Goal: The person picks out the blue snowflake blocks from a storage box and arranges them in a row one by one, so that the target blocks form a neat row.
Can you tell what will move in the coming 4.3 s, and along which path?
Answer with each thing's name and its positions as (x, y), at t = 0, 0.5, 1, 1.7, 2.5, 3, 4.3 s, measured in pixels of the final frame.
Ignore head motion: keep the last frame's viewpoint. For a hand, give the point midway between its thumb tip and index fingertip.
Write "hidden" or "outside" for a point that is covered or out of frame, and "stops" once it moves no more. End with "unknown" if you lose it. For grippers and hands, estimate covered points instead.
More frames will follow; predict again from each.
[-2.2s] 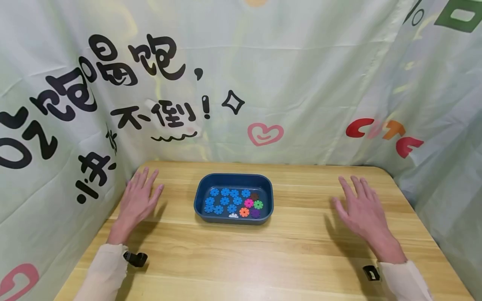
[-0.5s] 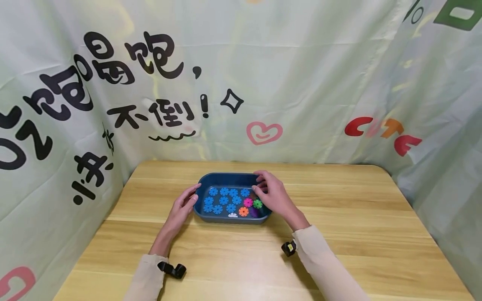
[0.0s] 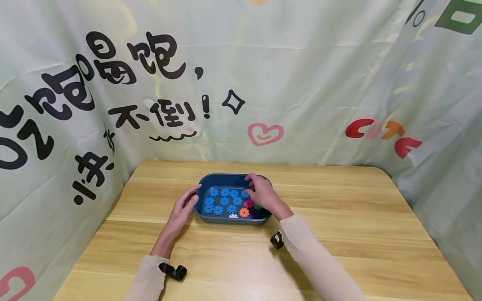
blue snowflake block: (245, 194) (245, 194) (242, 196) (244, 185) (273, 183) (289, 181) (288, 193)
right hand: (249, 186) (247, 193) (246, 196) (249, 183) (277, 182) (294, 181) (293, 194)

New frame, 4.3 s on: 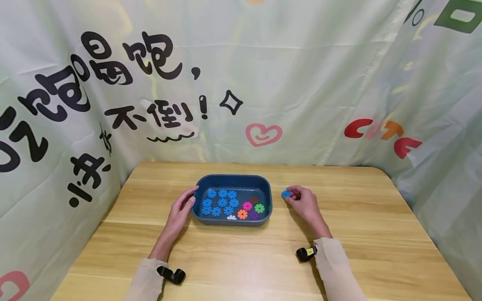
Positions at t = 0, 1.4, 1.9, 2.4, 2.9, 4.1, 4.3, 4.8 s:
right hand: (292, 195) (291, 186) (277, 186) (255, 190) (242, 194) (236, 203) (237, 202) (239, 196)

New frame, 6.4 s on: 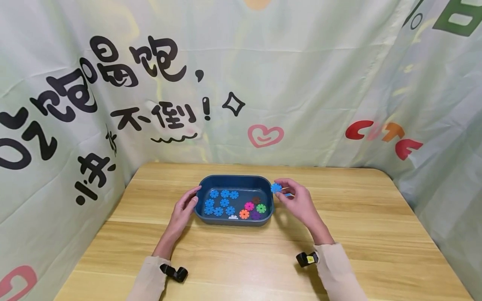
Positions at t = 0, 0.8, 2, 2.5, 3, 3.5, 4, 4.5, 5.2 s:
blue snowflake block: (276, 188) (296, 188) (297, 197) stops
right hand: (280, 189) (300, 189) (301, 198) (302, 196) (299, 186) (284, 188) (259, 193) (241, 199) (232, 209)

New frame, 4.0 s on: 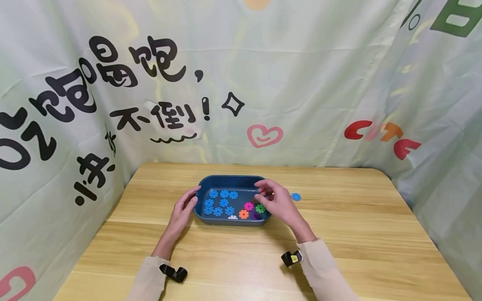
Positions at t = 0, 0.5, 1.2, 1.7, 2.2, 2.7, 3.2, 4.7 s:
blue snowflake block: (230, 211) (230, 211) (230, 211) (228, 211) (227, 209) (228, 203) (237, 194) (273, 189)
right hand: (259, 192) (240, 199) (232, 209) (232, 211) (233, 210) (234, 203) (240, 191) (277, 190)

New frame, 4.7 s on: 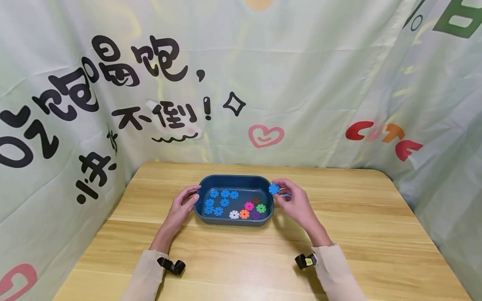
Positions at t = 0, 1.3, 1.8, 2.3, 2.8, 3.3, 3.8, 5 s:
blue snowflake block: (274, 189) (306, 191) (308, 198) stops
right hand: (278, 190) (310, 192) (313, 198) (313, 197) (311, 192) (295, 187) (272, 188) (237, 195)

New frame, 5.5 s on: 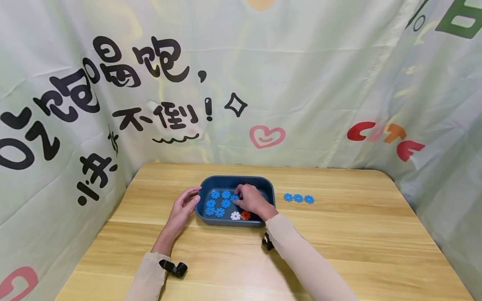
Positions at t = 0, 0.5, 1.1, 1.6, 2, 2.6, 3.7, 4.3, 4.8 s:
blue snowflake block: (234, 198) (235, 198) (236, 198) (240, 193) (246, 192) (264, 190) (304, 187) (320, 193) (320, 198)
right hand: (237, 199) (238, 199) (239, 198) (243, 192) (249, 192) (267, 191) (309, 187) (325, 193) (324, 200)

